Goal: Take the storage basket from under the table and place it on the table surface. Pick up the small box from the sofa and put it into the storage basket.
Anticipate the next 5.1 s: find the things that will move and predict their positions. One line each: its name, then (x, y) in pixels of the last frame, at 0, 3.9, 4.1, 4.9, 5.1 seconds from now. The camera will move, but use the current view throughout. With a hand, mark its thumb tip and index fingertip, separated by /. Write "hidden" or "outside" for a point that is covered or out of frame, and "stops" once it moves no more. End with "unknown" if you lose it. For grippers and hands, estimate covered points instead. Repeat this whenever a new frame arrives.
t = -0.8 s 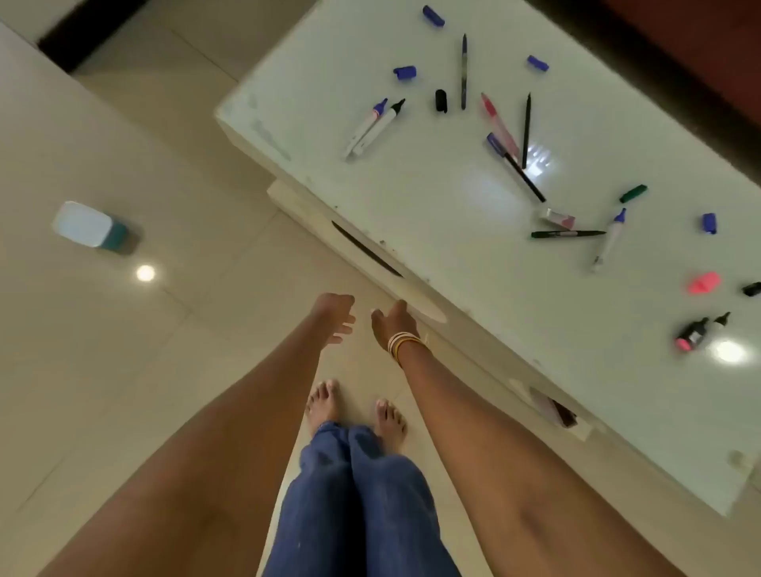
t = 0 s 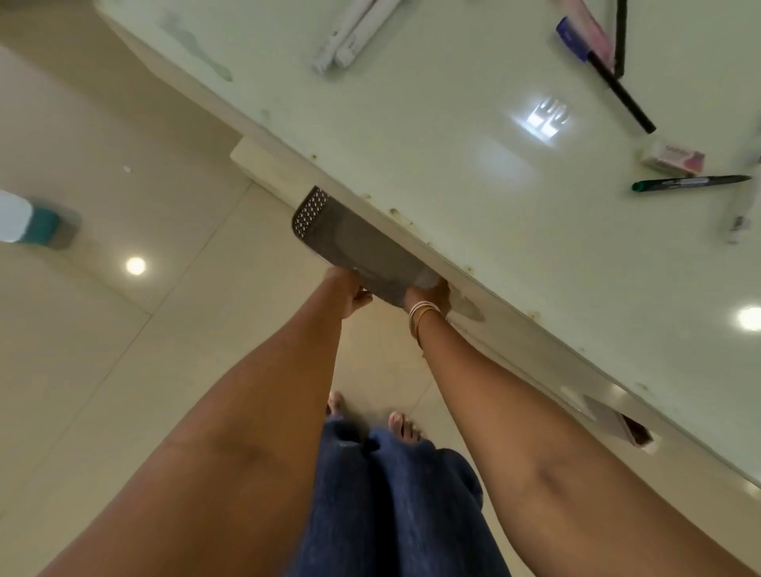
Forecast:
grey perforated storage basket: (363, 247) outside outside outside outside
left hand: (364, 285)/(370, 275) outside outside outside outside
right hand: (413, 291)/(425, 281) outside unknown

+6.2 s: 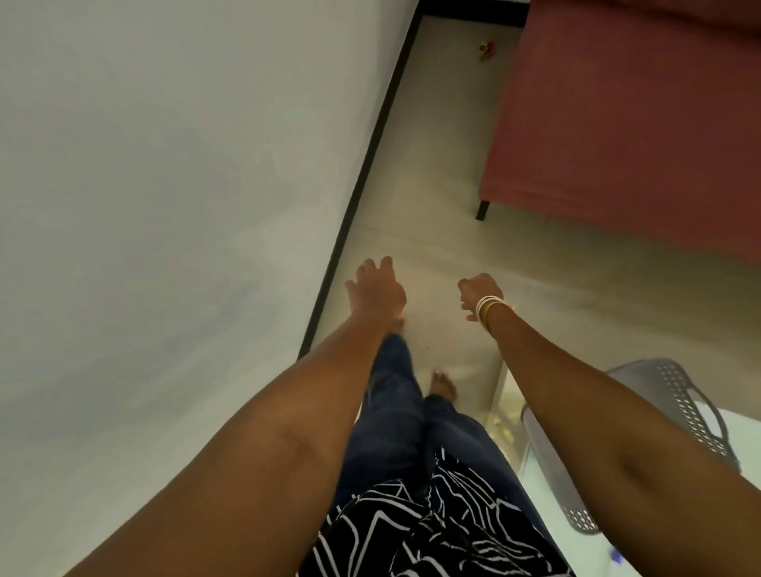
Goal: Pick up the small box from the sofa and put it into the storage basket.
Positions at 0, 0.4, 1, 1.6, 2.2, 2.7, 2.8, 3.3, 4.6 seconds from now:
blue square lidded box: hidden hidden hidden outside outside outside outside outside (704, 402)
left hand: (393, 282)/(386, 258) (438, 192)/(443, 169) (649, 151)/(650, 134) outside outside outside outside outside (708, 367)/(702, 372)
right hand: (459, 285)/(459, 292) (489, 202)/(488, 217) (664, 171)/(646, 196) outside outside outside outside outside (682, 397)/(674, 398)

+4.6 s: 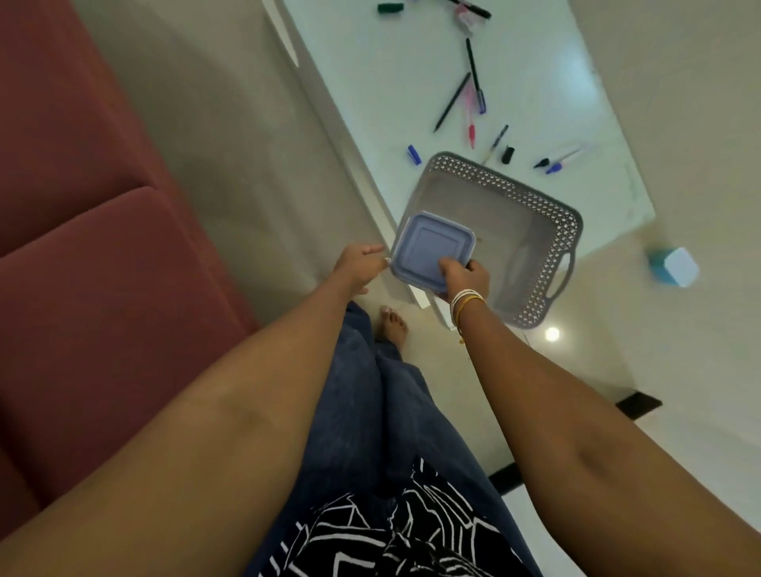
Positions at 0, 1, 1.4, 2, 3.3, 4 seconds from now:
blue square lidded box: (432, 251) (417, 244) hidden hidden hidden hidden
left hand: (390, 262)/(386, 250) (354, 232)/(350, 233) (201, 205)/(206, 214) outside outside outside
right hand: (439, 265)/(443, 268) (425, 237)/(442, 231) (248, 179)/(255, 178) (24, 30)/(48, 42) outside outside

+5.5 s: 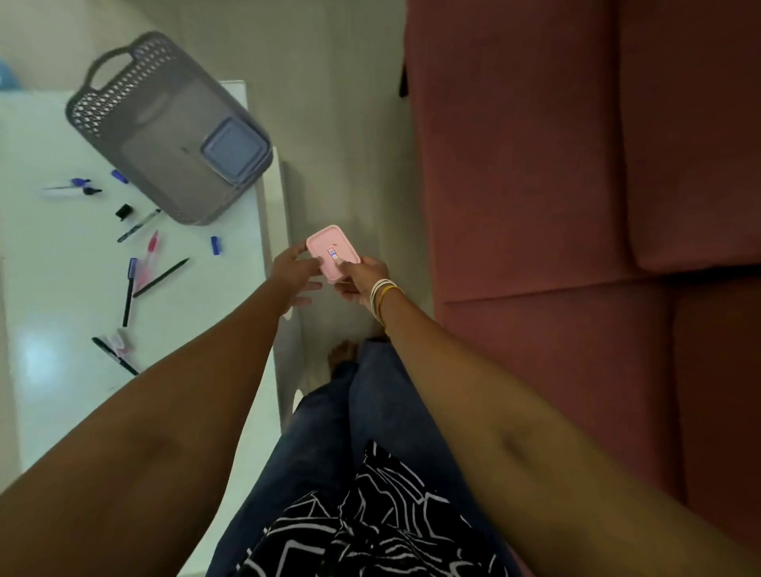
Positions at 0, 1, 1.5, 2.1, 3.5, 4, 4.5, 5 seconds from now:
small pink box: (333, 252) (193, 179) (199, 180) stops
teal box with pale blue lid: (6, 76) (6, 76) (6, 76) (6, 76) (6, 76) (6, 76) outside outside
left hand: (324, 257)/(309, 245) (183, 187)/(180, 179) (198, 185)/(193, 187) (201, 38)/(184, 58) outside outside outside outside
right hand: (335, 262)/(335, 263) (248, 144)/(246, 155) (245, 116)/(242, 125) (239, 11)/(249, 26) outside outside outside outside

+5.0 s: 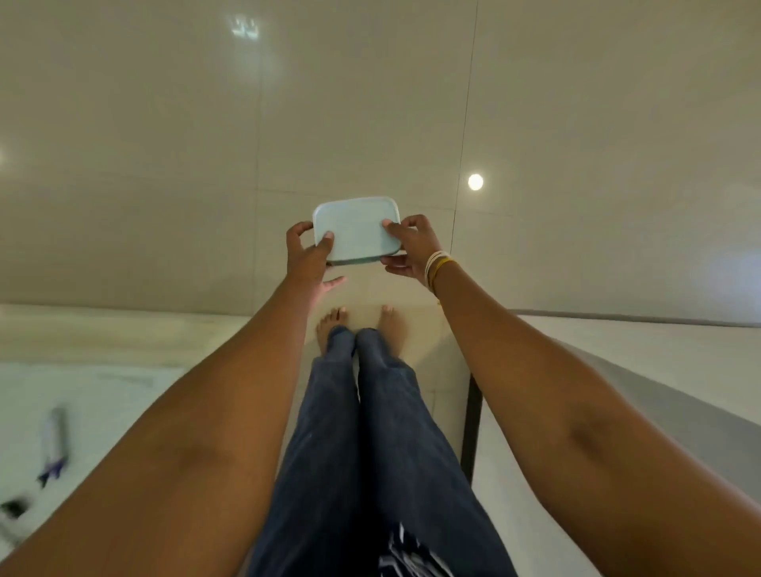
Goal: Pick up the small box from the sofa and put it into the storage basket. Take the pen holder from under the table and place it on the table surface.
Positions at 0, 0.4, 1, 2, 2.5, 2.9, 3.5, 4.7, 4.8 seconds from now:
teal box with pale blue lid: (357, 230) (330, 313) (180, 557) outside outside stops
left hand: (335, 237)/(320, 227) (287, 328)/(283, 305) outside outside outside unknown
right hand: (383, 223)/(398, 227) (340, 330)/(359, 305) outside/(198, 531) outside outside (82, 562)/(98, 524) outside outside outside

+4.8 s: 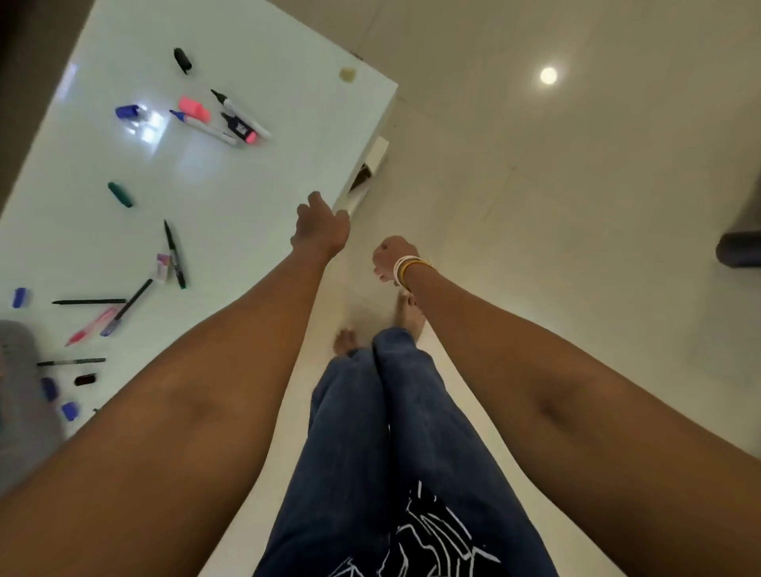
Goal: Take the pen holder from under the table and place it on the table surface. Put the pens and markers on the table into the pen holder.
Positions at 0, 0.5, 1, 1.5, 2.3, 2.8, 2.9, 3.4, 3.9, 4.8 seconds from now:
mauve compartment pen holder: (360, 177) (360, 177) (363, 185) (384, 221) (203, 236) (175, 228) (181, 226) stops
black highlighter with pink end: (240, 128) (240, 128) (240, 128) (240, 128) (240, 128) (240, 128) (240, 128) (240, 128) (232, 120) (184, 153)
pink highlighter cap: (194, 108) (194, 108) (194, 108) (194, 108) (194, 108) (194, 108) (194, 108) (194, 108) (187, 102) (172, 123)
left hand: (341, 210)/(314, 194) (355, 213)/(324, 184) (354, 216)/(325, 186) (351, 242)/(343, 252) (211, 282)/(195, 284) (154, 247)/(157, 241) (158, 224)/(154, 218) (228, 151)/(236, 151) (229, 104)/(224, 132) (176, 141)/(174, 141)
right hand: (377, 256)/(375, 262) (363, 189)/(371, 194) (376, 204)/(378, 199) (407, 243)/(407, 239) (239, 249)/(244, 241) (218, 197)/(232, 203) (216, 173)/(231, 178) (174, 81)/(177, 77) (191, 115)/(179, 95) (157, 125)/(165, 121)

